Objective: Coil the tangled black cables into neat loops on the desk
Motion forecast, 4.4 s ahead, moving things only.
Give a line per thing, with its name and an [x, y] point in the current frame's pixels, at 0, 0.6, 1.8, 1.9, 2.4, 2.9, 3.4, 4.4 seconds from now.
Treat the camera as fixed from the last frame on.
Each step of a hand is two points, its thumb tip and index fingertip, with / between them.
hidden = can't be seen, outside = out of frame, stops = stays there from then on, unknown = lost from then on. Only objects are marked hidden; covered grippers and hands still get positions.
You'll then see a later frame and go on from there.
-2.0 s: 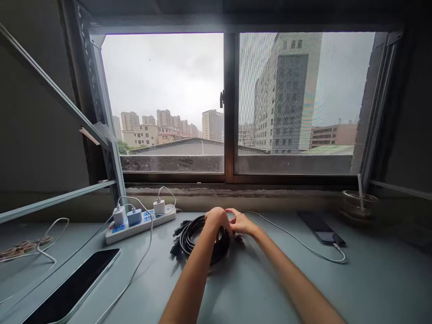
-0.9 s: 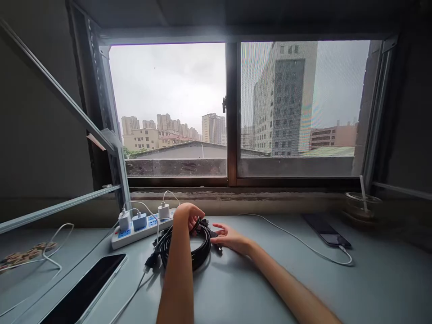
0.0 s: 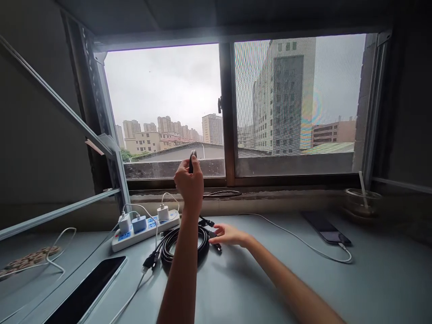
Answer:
black HDMI cable: [204, 189] [217, 188] [227, 172] [234, 178] [248, 181] [264, 188] [253, 201] [258, 206]
left hand: [194, 156]/[199, 164] [194, 155]/[193, 164] [158, 160]/[172, 172] [167, 160]/[179, 172] [184, 158]/[187, 162] [231, 162]/[236, 165] [239, 158]/[238, 164] [240, 159]/[250, 171]
right hand: [208, 246]/[210, 228] [243, 162]/[232, 174] [313, 139]/[304, 150] [318, 138]/[308, 147] [317, 136]/[305, 130] [278, 151]/[271, 156] [249, 177]/[248, 182] [258, 172]/[255, 162]

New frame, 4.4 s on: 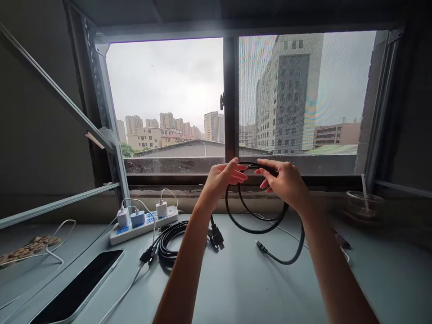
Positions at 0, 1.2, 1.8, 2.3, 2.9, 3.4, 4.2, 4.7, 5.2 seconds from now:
black HDMI cable: [257, 205] [241, 186] [262, 187] [261, 187] [270, 194] [263, 189] [258, 171] [255, 179] [254, 181]
left hand: [239, 156]/[249, 169] [217, 162]/[211, 178] [250, 186]/[250, 203] [255, 187]/[259, 204] [261, 188]/[264, 213] unknown
right hand: [258, 170]/[255, 160] [249, 166]/[251, 149] [266, 159]/[263, 142] [262, 166]/[256, 145] [268, 157]/[265, 140] [253, 172]/[245, 160] [273, 152]/[276, 146] [264, 158]/[264, 150] [261, 161]/[256, 154]

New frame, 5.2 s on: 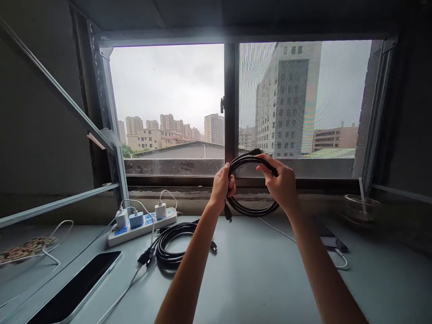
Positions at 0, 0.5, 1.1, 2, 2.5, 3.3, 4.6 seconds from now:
black HDMI cable: [253, 184] [253, 184] [255, 182] [263, 184] [264, 185] [265, 190] [261, 187]
left hand: [231, 161]/[232, 174] [242, 163]/[236, 174] [243, 162]/[236, 173] [252, 165]/[241, 177] [251, 164]/[250, 174] [246, 163]/[234, 187] [238, 161]/[230, 185]
right hand: [260, 164]/[256, 157] [262, 161]/[262, 155] [264, 157]/[271, 158] [268, 158]/[273, 158] [267, 159]/[274, 156] [265, 163]/[268, 161] [263, 164]/[264, 161]

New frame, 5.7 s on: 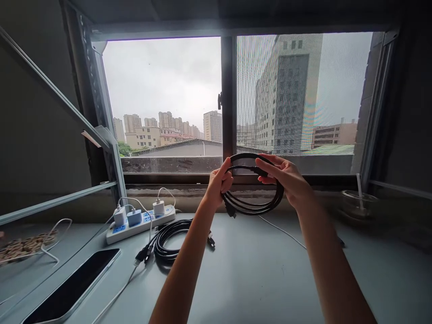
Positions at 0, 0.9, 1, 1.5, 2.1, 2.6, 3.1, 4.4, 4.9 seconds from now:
black HDMI cable: [253, 184] [250, 187] [250, 187] [250, 188] [243, 189] [248, 191] [257, 182] stops
left hand: [230, 158]/[221, 182] [230, 164]/[216, 184] [230, 165]/[217, 184] [233, 162]/[231, 181] [227, 169]/[213, 187] [236, 162]/[237, 177] [247, 173]/[241, 184] [243, 179]/[240, 192] [249, 185]/[242, 199]
right hand: [256, 161]/[255, 156] [253, 165]/[252, 158] [253, 165]/[253, 158] [255, 165]/[254, 157] [247, 172]/[246, 162] [249, 165]/[248, 159] [253, 159]/[256, 156] [266, 158]/[270, 152] [271, 158]/[275, 158]

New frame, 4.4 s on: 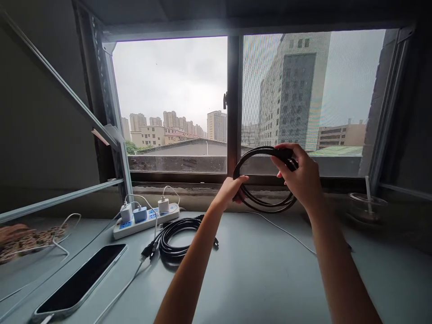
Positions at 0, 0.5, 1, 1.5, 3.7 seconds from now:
black HDMI cable: [266, 180] [265, 180] [246, 183] [244, 225] [240, 231]
black HDMI cable: [176, 241] [176, 241] [176, 241] [176, 241] [175, 185]
left hand: [248, 178]/[245, 191] [254, 184]/[247, 199] [232, 174]/[228, 188] [232, 215]/[226, 219] [194, 168]/[198, 173]
right hand: [272, 157]/[276, 151] [277, 158]/[281, 158] [257, 175]/[264, 167] [252, 217]/[255, 215] [253, 217]/[257, 218]

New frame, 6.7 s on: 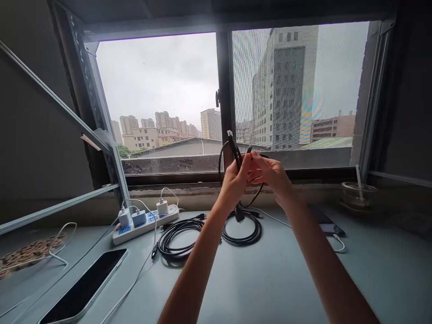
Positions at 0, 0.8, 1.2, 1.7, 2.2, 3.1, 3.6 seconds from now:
black HDMI cable: [243, 175] [225, 179] [238, 167] [261, 179] [251, 188] [237, 192] [238, 197]
left hand: [253, 154]/[258, 158] [179, 148]/[190, 157] [179, 144]/[196, 159] [252, 172]/[256, 202] [233, 233]/[265, 195] [229, 147]/[236, 164] [226, 147]/[247, 165]
right hand: [250, 150]/[243, 165] [302, 137]/[289, 143] [309, 130]/[303, 129] [264, 150]/[265, 143] [257, 150]/[256, 144] [251, 155]/[243, 155] [237, 164]/[234, 164]

